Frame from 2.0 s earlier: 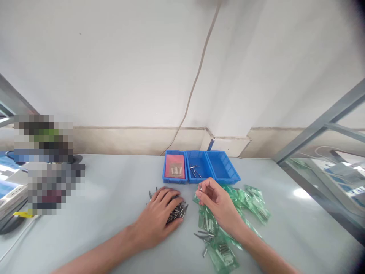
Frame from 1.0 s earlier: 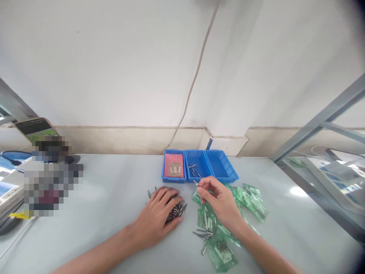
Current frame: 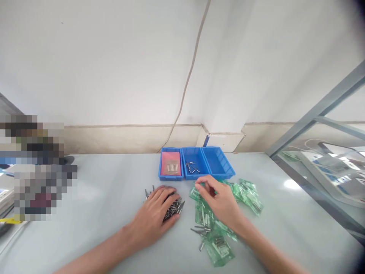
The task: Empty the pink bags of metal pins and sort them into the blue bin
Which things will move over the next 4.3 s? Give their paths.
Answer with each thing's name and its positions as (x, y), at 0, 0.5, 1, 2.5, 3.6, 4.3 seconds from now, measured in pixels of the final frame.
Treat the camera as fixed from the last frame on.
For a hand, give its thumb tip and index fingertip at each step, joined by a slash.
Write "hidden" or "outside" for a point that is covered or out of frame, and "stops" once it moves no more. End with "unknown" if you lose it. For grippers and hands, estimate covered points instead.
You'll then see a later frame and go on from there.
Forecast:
small metal pin: (181, 207) (182, 209) (190, 186) (192, 180) (191, 183) (188, 187)
right hand: (196, 184)/(196, 186) (188, 203)/(189, 210) (196, 186)/(191, 192) (194, 184)/(194, 186) (192, 187)/(192, 189) (189, 191)/(193, 191)

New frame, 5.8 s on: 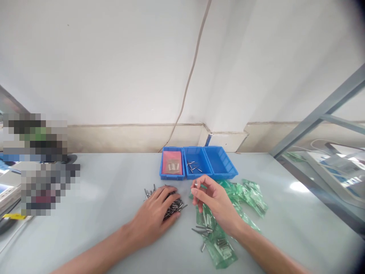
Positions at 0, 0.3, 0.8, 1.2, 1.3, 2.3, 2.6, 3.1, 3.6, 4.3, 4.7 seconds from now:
small metal pin: (196, 185) (191, 194) (192, 182) (196, 181) (195, 182) (193, 181) (193, 182) (191, 183) (188, 187) (198, 175) hidden
right hand: (191, 187)/(198, 190) (190, 195)/(193, 198) (195, 184)/(190, 187) (194, 183)/(195, 187) (193, 184)/(195, 188) (195, 184)/(190, 190) (195, 185)/(190, 190) (194, 187)/(190, 189) (191, 190)/(190, 190) (198, 178)/(200, 186) (192, 190)/(192, 189)

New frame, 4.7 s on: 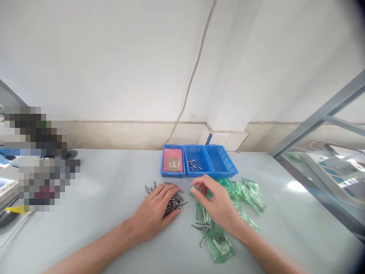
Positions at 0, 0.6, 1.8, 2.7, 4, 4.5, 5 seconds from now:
small metal pin: (184, 203) (186, 197) (187, 187) (196, 178) (199, 176) (199, 181) (198, 176)
right hand: (193, 187)/(193, 186) (195, 195)/(193, 201) (197, 188)/(191, 190) (199, 181)/(196, 184) (201, 177)/(200, 181) (197, 180)/(203, 185) (200, 178)/(196, 183)

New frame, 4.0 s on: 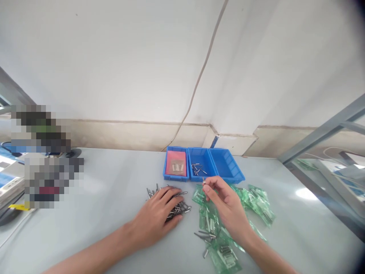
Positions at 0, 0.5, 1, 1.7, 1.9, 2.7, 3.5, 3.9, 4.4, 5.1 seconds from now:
right hand: (206, 183)/(204, 188) (202, 186)/(209, 191) (205, 184)/(201, 189) (202, 187)/(205, 191) (202, 186)/(204, 191) (207, 181)/(206, 184) (204, 185)/(202, 188) (205, 182)/(201, 184) (203, 186)/(205, 190) (209, 178)/(203, 179)

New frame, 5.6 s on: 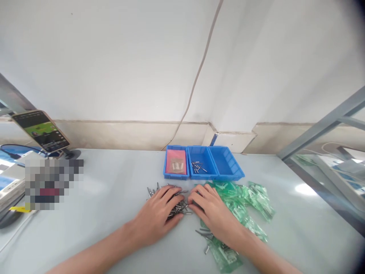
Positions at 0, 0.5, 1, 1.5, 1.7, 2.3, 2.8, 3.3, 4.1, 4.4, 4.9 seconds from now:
small metal pin: (188, 212) (186, 210) (190, 195) (201, 184) (199, 187) (195, 188) (203, 181) (199, 185) (205, 179) (203, 183) (202, 180)
right hand: (193, 202)/(191, 207) (188, 208)/(190, 210) (195, 197)/(198, 201) (201, 187)/(200, 187) (200, 188)/(198, 188) (198, 189)/(196, 188) (204, 180)/(201, 189) (198, 186)/(201, 188) (205, 180)/(203, 184) (201, 183)/(207, 188) (202, 182)/(199, 186)

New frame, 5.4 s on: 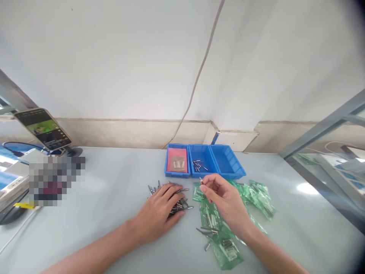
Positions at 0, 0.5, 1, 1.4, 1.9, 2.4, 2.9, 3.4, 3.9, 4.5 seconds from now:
small metal pin: (201, 180) (202, 178) (203, 178) (202, 181) (204, 178) (199, 184) (199, 181) (201, 181) (205, 172) hidden
right hand: (200, 184)/(203, 186) (204, 181)/(201, 185) (203, 181)/(204, 183) (202, 183)/(203, 186) (204, 181)/(201, 182) (201, 185)/(201, 187) (201, 184)/(201, 186) (202, 182)/(204, 191) (208, 175)/(204, 181) (208, 175)/(202, 174)

